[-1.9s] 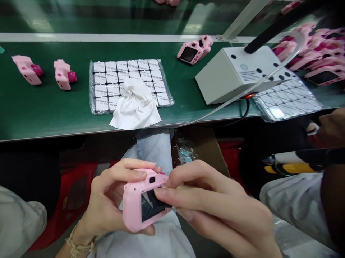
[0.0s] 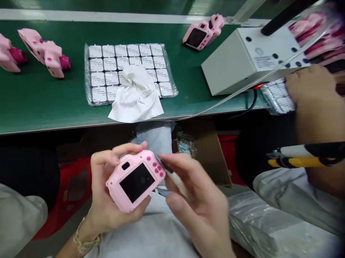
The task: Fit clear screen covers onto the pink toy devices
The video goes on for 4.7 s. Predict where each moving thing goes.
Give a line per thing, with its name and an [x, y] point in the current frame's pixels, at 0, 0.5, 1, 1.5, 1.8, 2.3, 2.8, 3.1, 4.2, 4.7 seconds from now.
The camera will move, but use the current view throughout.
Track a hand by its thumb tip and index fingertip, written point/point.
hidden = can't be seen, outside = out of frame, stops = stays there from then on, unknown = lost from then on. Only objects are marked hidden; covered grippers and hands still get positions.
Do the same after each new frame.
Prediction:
pink toy camera: [136, 181] [151, 182] [142, 194] [144, 201] [144, 202] [145, 202] [147, 202] [147, 204] [149, 202] [150, 207]
cream scraper with black tip: [175, 179] [163, 163] [179, 194] [178, 195] [175, 191] [170, 199] [172, 195] [171, 194] [174, 192] [177, 193]
left hand: [157, 195]/[125, 167] [138, 188]/[142, 158] [149, 231]/[140, 172] outside/[146, 176] outside/[147, 178] [156, 256]/[150, 178] outside/[150, 176] outside/[152, 179] [162, 252]/[158, 177] [161, 256]/[159, 183]
right hand: [163, 189]/[163, 156] [149, 168]/[142, 153] [171, 200]/[155, 195] [172, 201]/[155, 191] [173, 199]/[156, 194] [175, 197]/[160, 193] [162, 205]/[155, 205] [165, 204]/[153, 203] [175, 196]/[164, 191] [175, 191]/[167, 193]

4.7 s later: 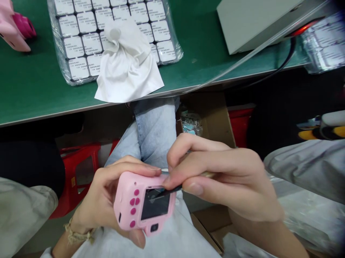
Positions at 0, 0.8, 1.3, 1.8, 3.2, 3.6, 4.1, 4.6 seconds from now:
pink toy camera: [146, 202] [137, 175] [136, 179] [134, 178] [110, 154] [15, 88] [24, 66] [17, 68]
cream scraper with black tip: [181, 186] [171, 186] [168, 187] [181, 182] hidden [221, 97] [203, 34] [203, 34]
pink toy camera: [14, 26] [14, 26] [14, 26] [14, 26] [14, 26] [14, 26] [14, 26] outside
left hand: outside/[157, 172] [142, 206]/[144, 154] [145, 207]/[146, 160] [137, 201]/[144, 158] [96, 142]/[106, 129] [61, 105]/[33, 82] [55, 89]/[25, 62] outside
right hand: [177, 184]/[166, 185] [144, 166]/[142, 169] [144, 167]/[145, 172] [143, 171]/[138, 158] [221, 143]/[221, 156] [209, 90]/[212, 89] [64, 9]/outside outside

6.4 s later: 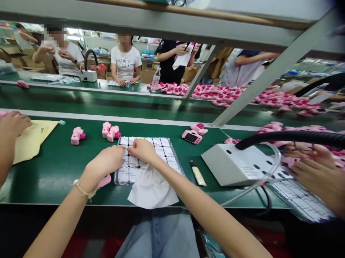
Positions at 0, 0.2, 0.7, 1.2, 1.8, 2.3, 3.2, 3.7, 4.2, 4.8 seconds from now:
pink toy camera: [103, 180] [103, 180] [103, 180] [103, 180] [103, 180] [103, 180] [103, 180] [95, 169] [160, 220] outside
clear screen cover: hidden hidden [149, 163] outside outside outside outside outside outside outside
left hand: [121, 157]/[124, 157] [124, 158]/[121, 157] [152, 161]/[149, 150] outside/[182, 253] outside outside outside/[154, 255] [108, 170]/[82, 161] unknown
right hand: [129, 146]/[132, 149] [126, 147]/[131, 150] [156, 170]/[151, 179] outside outside outside outside/[179, 257] outside outside outside

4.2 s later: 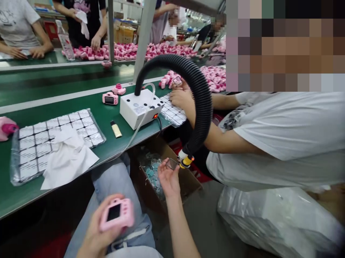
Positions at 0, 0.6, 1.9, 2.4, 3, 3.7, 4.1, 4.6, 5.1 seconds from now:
pink toy camera: [81, 181] [167, 179] [57, 241] [32, 231] [54, 208] [78, 234] [79, 221] [85, 208] [74, 163]
white wiping cloth: [67, 159] [67, 159] [67, 159] [69, 157] [77, 180] [80, 227] [79, 220] [85, 179] [73, 140]
clear screen cover: [172, 164] [193, 209] [44, 247] [12, 243] [39, 217] hidden hidden [74, 216] [65, 164]
right hand: [175, 163]/[168, 159] [193, 219]/[191, 204] outside/[38, 239] [64, 150]/[64, 151] [63, 172]/[69, 171] [46, 239]/[61, 202] [45, 246]/[69, 194] [66, 167]/[74, 178] [48, 183]/[43, 157]

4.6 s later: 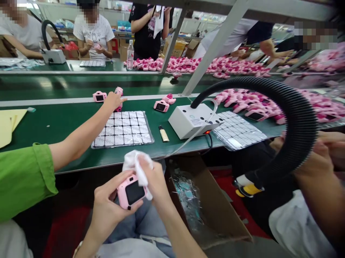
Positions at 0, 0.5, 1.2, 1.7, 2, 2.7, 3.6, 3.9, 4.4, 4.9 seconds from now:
pink toy camera: [133, 191] [131, 152] [162, 110] stops
white wiping cloth: [140, 167] [133, 134] stops
pink toy camera: hidden [121, 85] [121, 85] [129, 82] [123, 158] [136, 196] [131, 214] [129, 214] [123, 217] [120, 227]
clear screen cover: [134, 192] [133, 149] hidden hidden hidden hidden hidden hidden hidden hidden
left hand: [137, 195]/[130, 171] [127, 153]/[126, 136] unknown
right hand: [136, 152]/[132, 163] [123, 159]/[121, 140] [135, 95]/[138, 92] [126, 86]/[129, 77] [126, 174]/[123, 135] [143, 206]/[147, 211] [138, 232]/[137, 227] [134, 229]/[137, 232] [128, 236]/[134, 238] [131, 256]/[138, 254]

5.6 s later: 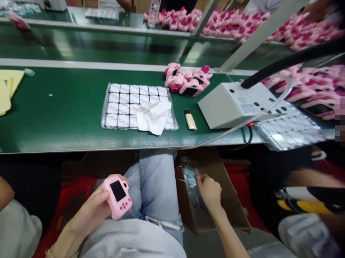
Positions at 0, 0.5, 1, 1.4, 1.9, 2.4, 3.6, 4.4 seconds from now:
white wiping cloth: [153, 116] [153, 116] [141, 71] [132, 72] [137, 76] stops
pink toy camera: [118, 196] [82, 127] stops
clear screen cover: hidden hidden hidden hidden hidden [137, 112] [149, 150] [167, 174]
plastic-wrapped pack of screen covers: [139, 107] [139, 107] [137, 102] [139, 116] stops
left hand: [108, 191]/[124, 183] [89, 131]/[74, 127] [139, 132]/[138, 116] [138, 135]/[140, 128] [121, 116]/[122, 103] [134, 113]/[132, 103] [157, 156]/[152, 139] [165, 190]/[155, 162]
right hand: [198, 172]/[199, 180] [165, 117]/[165, 115] [148, 62]/[144, 68] [135, 76]/[136, 74] [126, 104]/[131, 105] [141, 114]/[140, 120] [186, 151]/[178, 167] [182, 182]/[176, 164]

